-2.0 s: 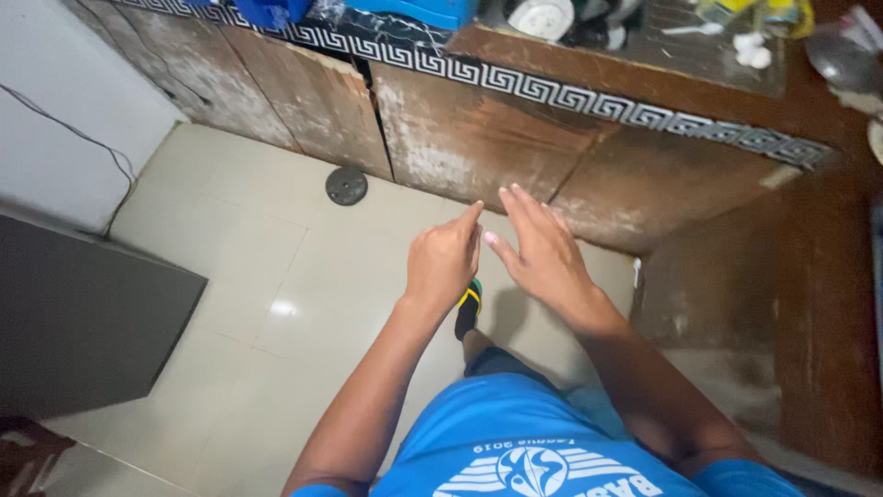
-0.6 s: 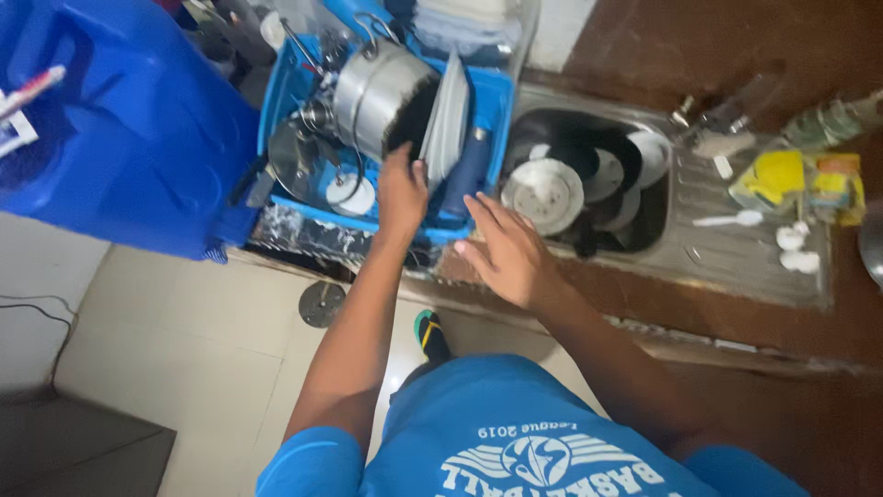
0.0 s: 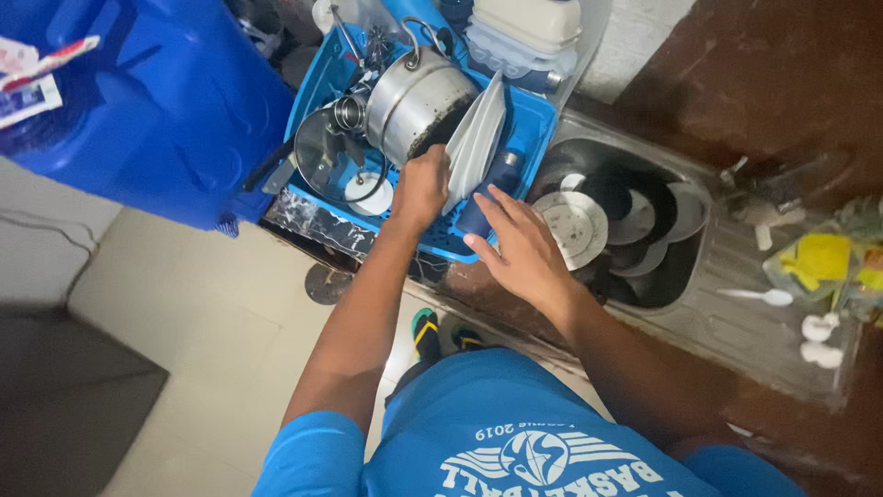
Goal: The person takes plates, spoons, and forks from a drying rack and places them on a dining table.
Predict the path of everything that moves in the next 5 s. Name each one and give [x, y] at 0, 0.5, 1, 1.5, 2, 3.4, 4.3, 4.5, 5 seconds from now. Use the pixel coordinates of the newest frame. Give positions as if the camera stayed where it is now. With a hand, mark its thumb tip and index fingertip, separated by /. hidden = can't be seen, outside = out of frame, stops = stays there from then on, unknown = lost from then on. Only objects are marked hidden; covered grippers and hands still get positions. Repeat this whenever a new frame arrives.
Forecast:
plate with yellow floral rim: [464, 130] [463, 109] [428, 88] [398, 278] outside outside outside outside outside
left hand: [444, 163]/[443, 158] [440, 116]/[438, 105] [359, 53]/[357, 42] [390, 318]/[390, 302] outside outside outside outside outside
right hand: [469, 239]/[478, 196] [506, 242]/[511, 196] [515, 237]/[519, 188] [454, 192]/[417, 243] [347, 406]/[309, 404] outside outside outside outside

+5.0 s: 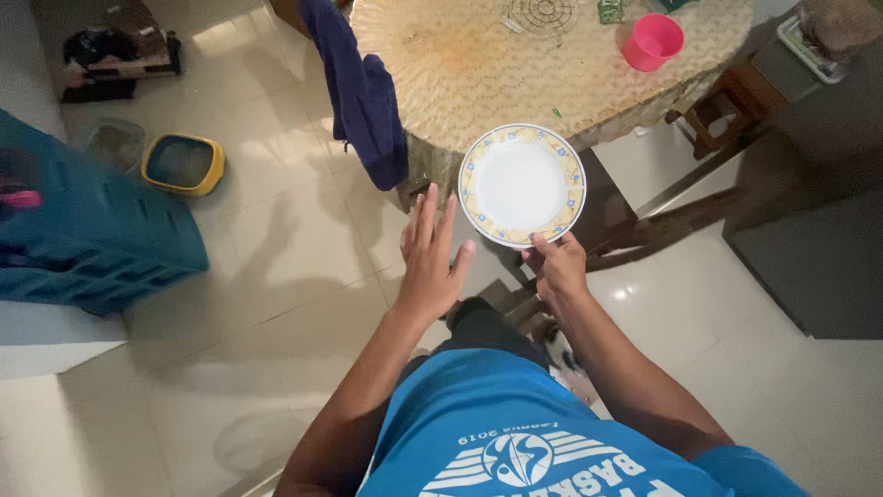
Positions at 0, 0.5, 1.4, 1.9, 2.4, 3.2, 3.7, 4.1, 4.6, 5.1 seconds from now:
plate with yellow floral rim: [521, 185] [530, 125] [542, 107] [544, 102] [544, 102] [544, 102] hidden hidden hidden hidden
left hand: [471, 245]/[451, 199] [490, 138]/[483, 102] [502, 60]/[510, 37] [530, 86]/[553, 59] [554, 157]/[590, 143] [493, 389]/[532, 406] outside outside outside outside
right hand: [535, 233]/[538, 223] [533, 165]/[538, 159] [537, 139]/[543, 139] [540, 123]/[561, 118] [550, 176]/[579, 176] [490, 395]/[511, 421] outside outside outside outside

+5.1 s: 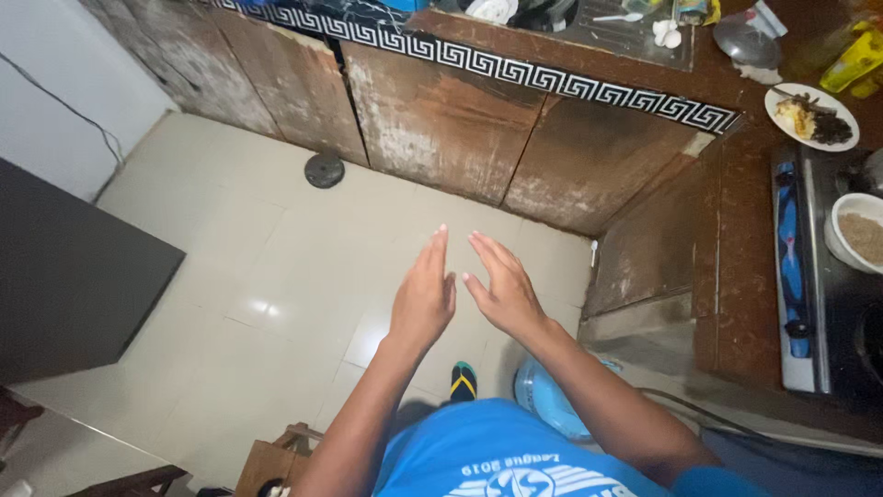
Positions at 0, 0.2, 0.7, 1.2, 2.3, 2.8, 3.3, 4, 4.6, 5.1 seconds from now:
plate with yellow floral rim: hidden hidden hidden outside outside outside outside outside [250, 74] [277, 274]
left hand: [450, 279]/[439, 229] [454, 235]/[443, 188] [419, 113]/[410, 71] outside outside outside outside outside [281, 177]/[266, 188] [346, 348]/[324, 364]
right hand: [467, 278]/[471, 237] [467, 235]/[469, 198] [432, 112]/[434, 79] [401, 6]/outside outside outside outside outside [285, 101]/[252, 115] [292, 259]/[264, 284]

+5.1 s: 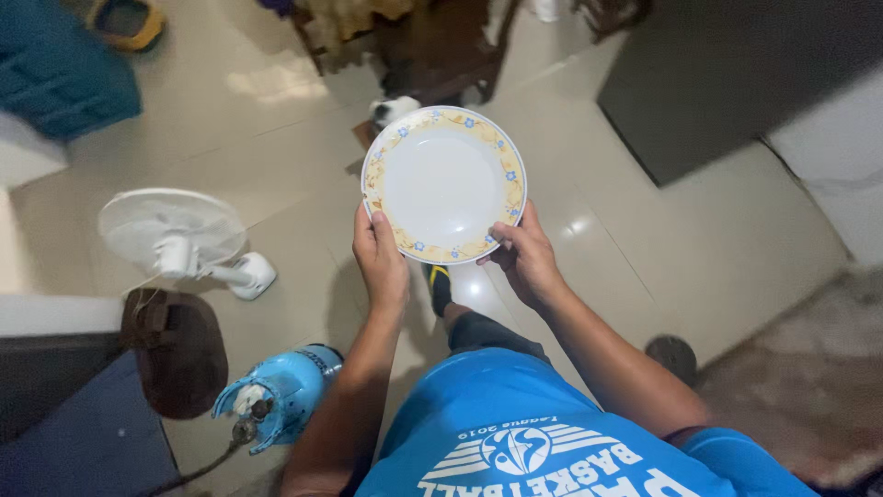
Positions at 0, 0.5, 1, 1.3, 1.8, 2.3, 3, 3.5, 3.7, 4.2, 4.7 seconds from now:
plate with yellow floral rim: [444, 184] [297, 18] outside outside outside outside outside outside outside outside outside
left hand: [377, 212]/[383, 190] [254, 81]/[263, 62] outside outside outside outside outside outside outside outside outside
right hand: [498, 227]/[498, 193] [365, 73]/[363, 51] outside outside outside outside outside outside outside outside outside

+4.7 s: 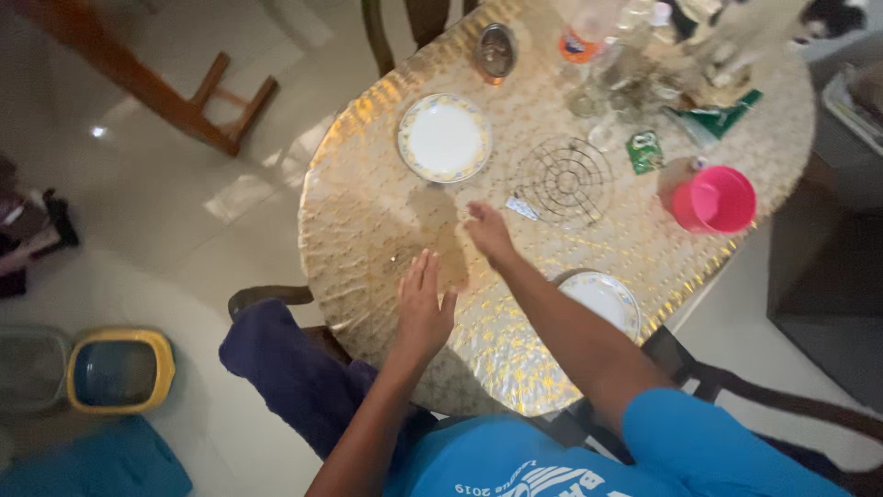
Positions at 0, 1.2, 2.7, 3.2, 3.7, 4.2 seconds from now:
left hand: [453, 292]/[433, 254] outside outside outside outside outside
right hand: [467, 224]/[469, 203] outside outside outside outside outside

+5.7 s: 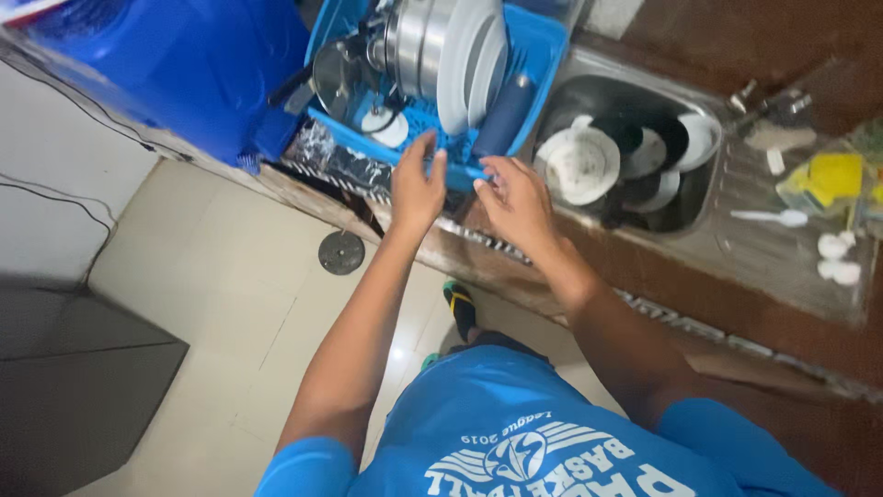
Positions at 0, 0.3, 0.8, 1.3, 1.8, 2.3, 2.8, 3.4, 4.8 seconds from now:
large plain white plate: [465, 61] [471, 45] [461, 21] outside [283, 227] outside outside outside outside
left hand: [439, 151]/[431, 133] [448, 87]/[444, 94] [426, 48]/[432, 59] [304, 37]/[321, 45] [318, 283]/[313, 267] outside outside outside outside
right hand: [478, 183]/[482, 161] [490, 135]/[492, 116] [490, 121]/[491, 100] [437, 133]/[434, 111] [344, 149]/[311, 165] [292, 420]/[257, 432] outside outside outside

